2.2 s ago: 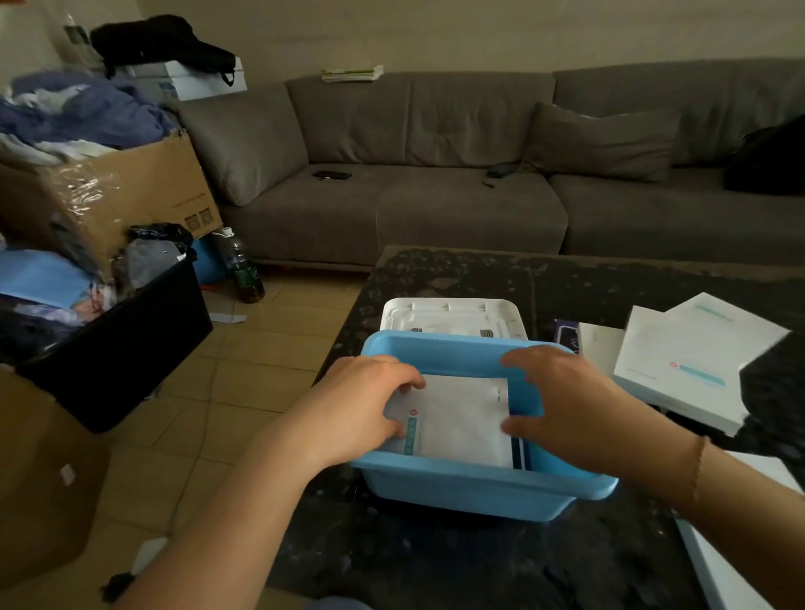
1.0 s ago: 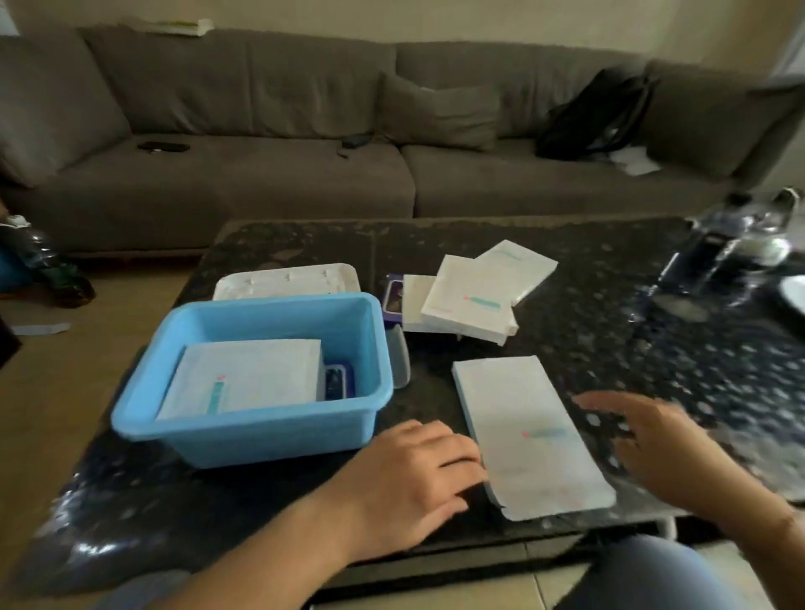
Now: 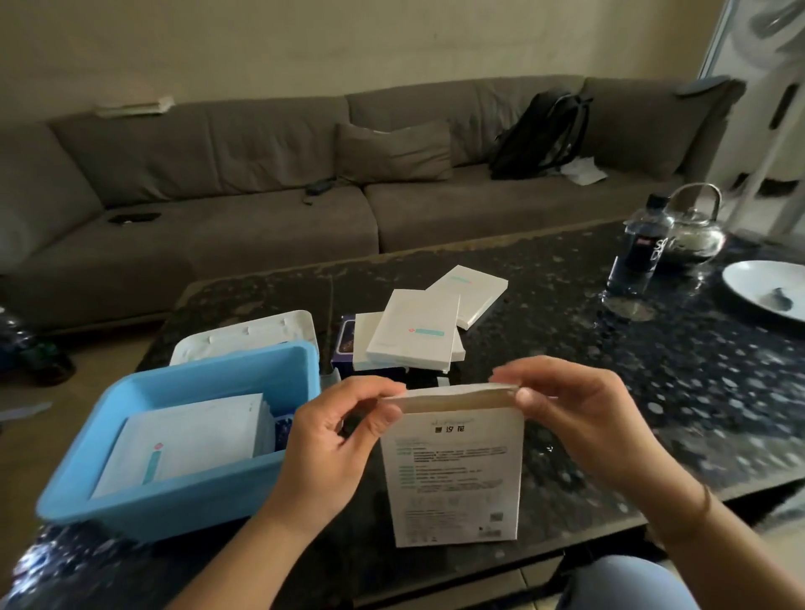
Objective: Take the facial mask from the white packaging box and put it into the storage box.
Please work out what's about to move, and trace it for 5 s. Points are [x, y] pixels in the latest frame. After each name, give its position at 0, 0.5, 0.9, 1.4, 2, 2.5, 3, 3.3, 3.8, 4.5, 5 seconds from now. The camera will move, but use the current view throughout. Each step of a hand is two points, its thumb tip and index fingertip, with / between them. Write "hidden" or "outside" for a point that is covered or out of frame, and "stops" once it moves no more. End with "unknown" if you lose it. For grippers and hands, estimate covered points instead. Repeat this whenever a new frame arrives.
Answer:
white facial mask packaging box: [454, 468] [457, 475] [459, 476] [454, 482] [460, 467] [441, 330] [417, 328] [435, 320] [405, 311] [398, 321] [398, 321]
white facial mask packaging box: [470, 292] [470, 292] [470, 292] [470, 292] [470, 292] [470, 292] [470, 292] [462, 287] [463, 294] [542, 419] [527, 460]
left hand: [400, 403]/[408, 379] [404, 411]/[413, 398] [415, 426]/[411, 421] [435, 429]/[429, 421] [445, 412]/[431, 412] [455, 332]/[423, 301] [448, 369]/[431, 332] [480, 370]/[467, 328] [446, 326]/[402, 308] [540, 464]/[535, 407] [526, 501]/[511, 463]
right hand: [514, 385]/[497, 378] [502, 410]/[499, 407] [506, 416]/[504, 429] [441, 432]/[440, 406] [476, 448]/[457, 417] [482, 333]/[485, 316] [466, 290]/[455, 309] [471, 286]/[463, 284] [464, 299]/[453, 293] [573, 492]/[549, 432] [563, 538]/[548, 492]

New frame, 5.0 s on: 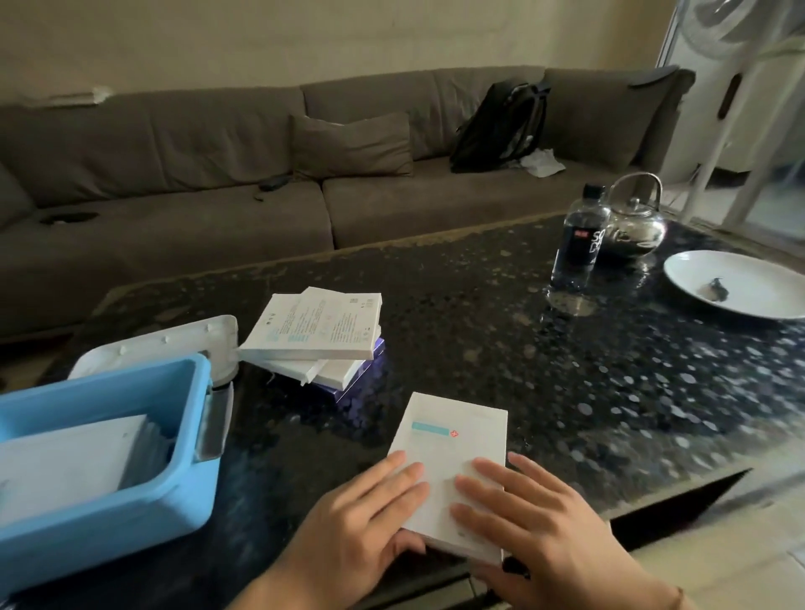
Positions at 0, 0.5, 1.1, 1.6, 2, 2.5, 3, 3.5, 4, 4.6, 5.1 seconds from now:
white facial mask packaging box: [449, 472] [367, 502] [334, 527] [279, 449] [258, 472] [293, 486] [282, 485] [282, 479] [279, 480] [281, 479] [273, 488]
left hand: [429, 525]/[420, 480] [349, 543]/[333, 501] outside/[299, 591] [315, 508]/[253, 404] [277, 509]/[252, 432] [293, 500]/[299, 436] [255, 433]/[274, 408] [254, 424]/[272, 400] [253, 423]/[272, 399] [251, 420]/[271, 402] [252, 441]/[275, 422]
right hand: [465, 565]/[454, 513] [406, 549]/[392, 496] [375, 527]/[353, 482] [303, 527]/[297, 482] unknown

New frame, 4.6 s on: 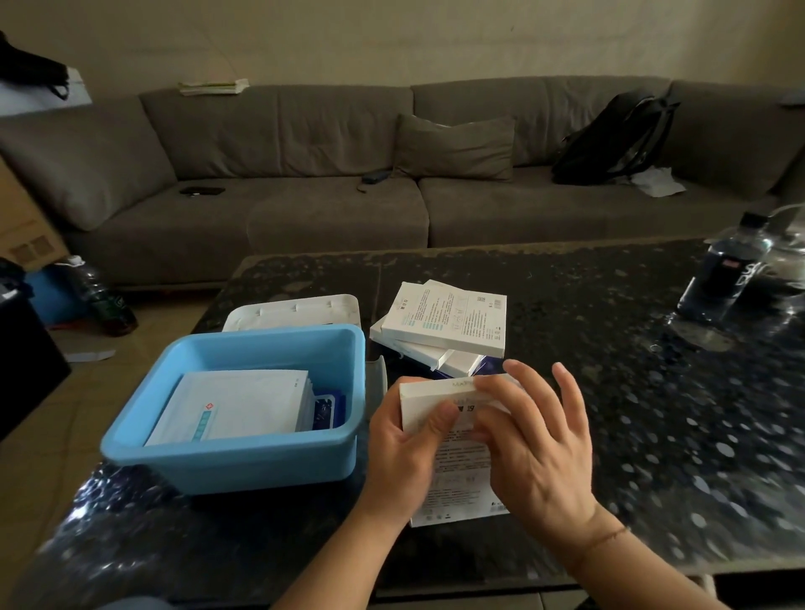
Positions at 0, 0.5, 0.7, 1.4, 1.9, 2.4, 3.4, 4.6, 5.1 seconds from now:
white facial mask packaging box: [462, 450] [472, 455] [474, 456] [475, 455] [485, 457] [489, 464] [484, 452] [476, 458] [488, 484]
white facial mask sachet: hidden hidden hidden hidden hidden hidden hidden [629, 526] [507, 494]
left hand: [455, 392]/[444, 380] [463, 410]/[448, 398] [462, 414]/[447, 402] [460, 410]/[449, 401] [468, 432]/[461, 399] [454, 456]/[464, 445] [533, 519]/[542, 458] [558, 556]/[557, 489] unknown
right hand: [485, 409]/[483, 408] [495, 351]/[481, 351] [483, 342]/[476, 346] [507, 382]/[504, 374] [517, 380]/[518, 399] [536, 375]/[548, 378] [533, 478]/[548, 479] [693, 548]/[653, 529] unknown

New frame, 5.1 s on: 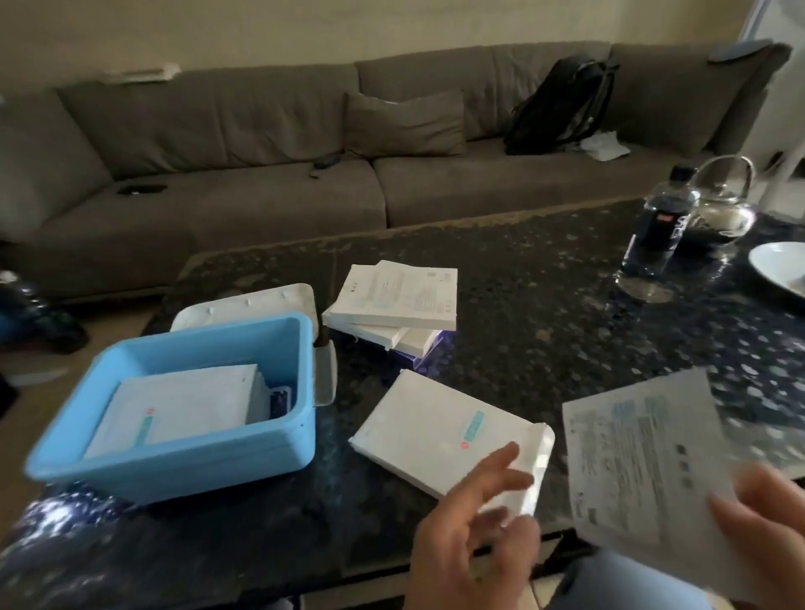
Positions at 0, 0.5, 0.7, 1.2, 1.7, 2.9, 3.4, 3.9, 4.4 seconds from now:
white facial mask packaging box: [450, 440] [450, 440] [450, 440] [450, 440] [450, 440] [443, 441] [441, 431] stops
white facial mask sachet: [443, 460] [242, 438] [182, 410] [164, 355] [169, 405] [163, 410] stops

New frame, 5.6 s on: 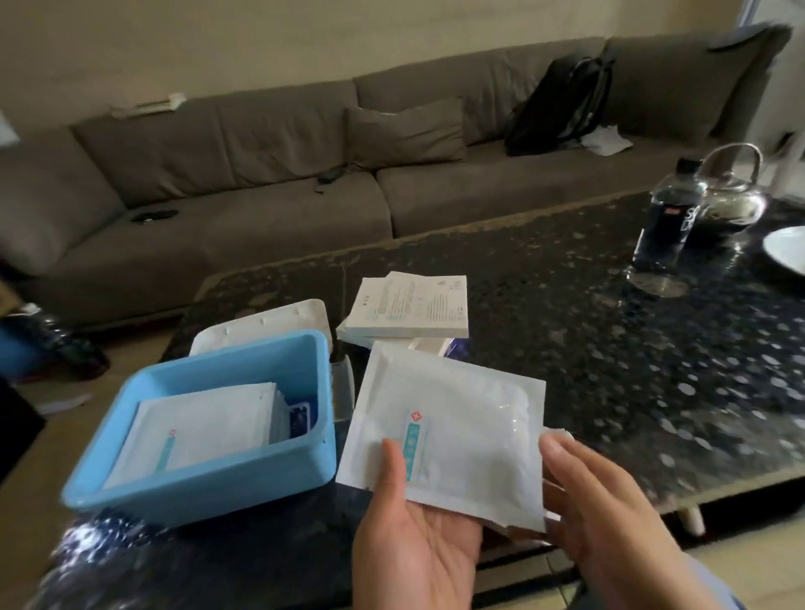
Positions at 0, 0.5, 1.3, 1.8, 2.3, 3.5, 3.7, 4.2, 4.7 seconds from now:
white facial mask packaging box: [557, 440] [557, 440] [557, 440] [557, 440] [557, 440] [462, 438] stops
white facial mask sachet: [445, 434] [320, 392] [183, 424] [189, 429] stops
left hand: [418, 444]/[431, 396] [231, 419]/[269, 411] [135, 437]/[147, 388] [126, 476]/[158, 413] [122, 481]/[162, 400] [511, 486]/[500, 506] [504, 482]/[495, 499] [507, 498]/[498, 514] [507, 485]/[495, 499]
right hand: [532, 443]/[496, 442] [384, 388]/[370, 385] [224, 406]/[231, 380] [211, 452]/[198, 383] [228, 448]/[204, 390] [538, 491]/[533, 492] [493, 470]/[493, 481] [490, 469]/[497, 483] [576, 498]/[550, 476]

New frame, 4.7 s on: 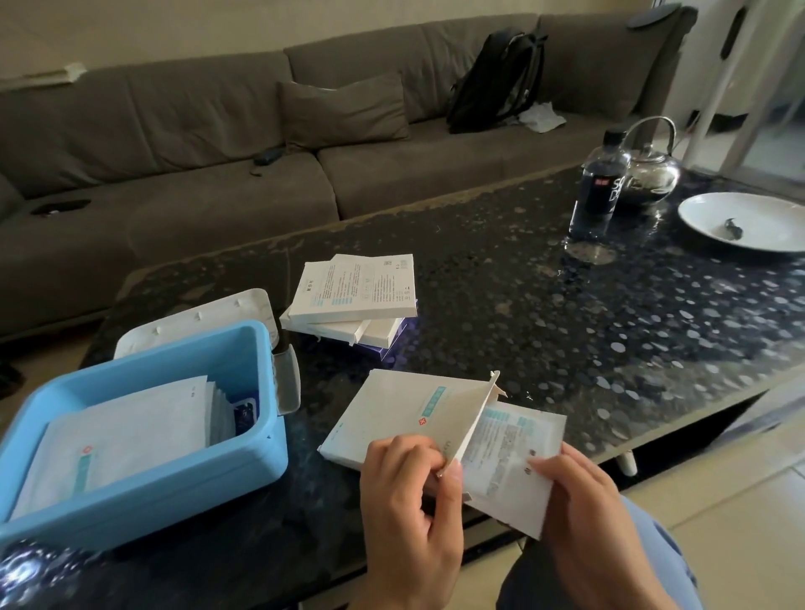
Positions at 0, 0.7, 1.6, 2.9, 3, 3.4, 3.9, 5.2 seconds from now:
white facial mask packaging box: [409, 421] [213, 464] stops
white facial mask sachet: [509, 463] [547, 471] [334, 411] [121, 440] [123, 438] [130, 444] [133, 449] [129, 451]
left hand: [459, 458]/[449, 473] [552, 476]/[550, 425] [239, 450]/[286, 444] [88, 413]/[90, 388] [94, 397]/[97, 366] [131, 403]/[148, 403] [142, 378]/[143, 411] [170, 363]/[141, 421]
right hand: [526, 461]/[501, 444] [585, 568]/[555, 521] [402, 423]/[384, 431] [156, 406]/[174, 393] [144, 398]/[154, 363] [135, 398]/[140, 368] [123, 436]/[155, 416] [154, 408]/[154, 420]

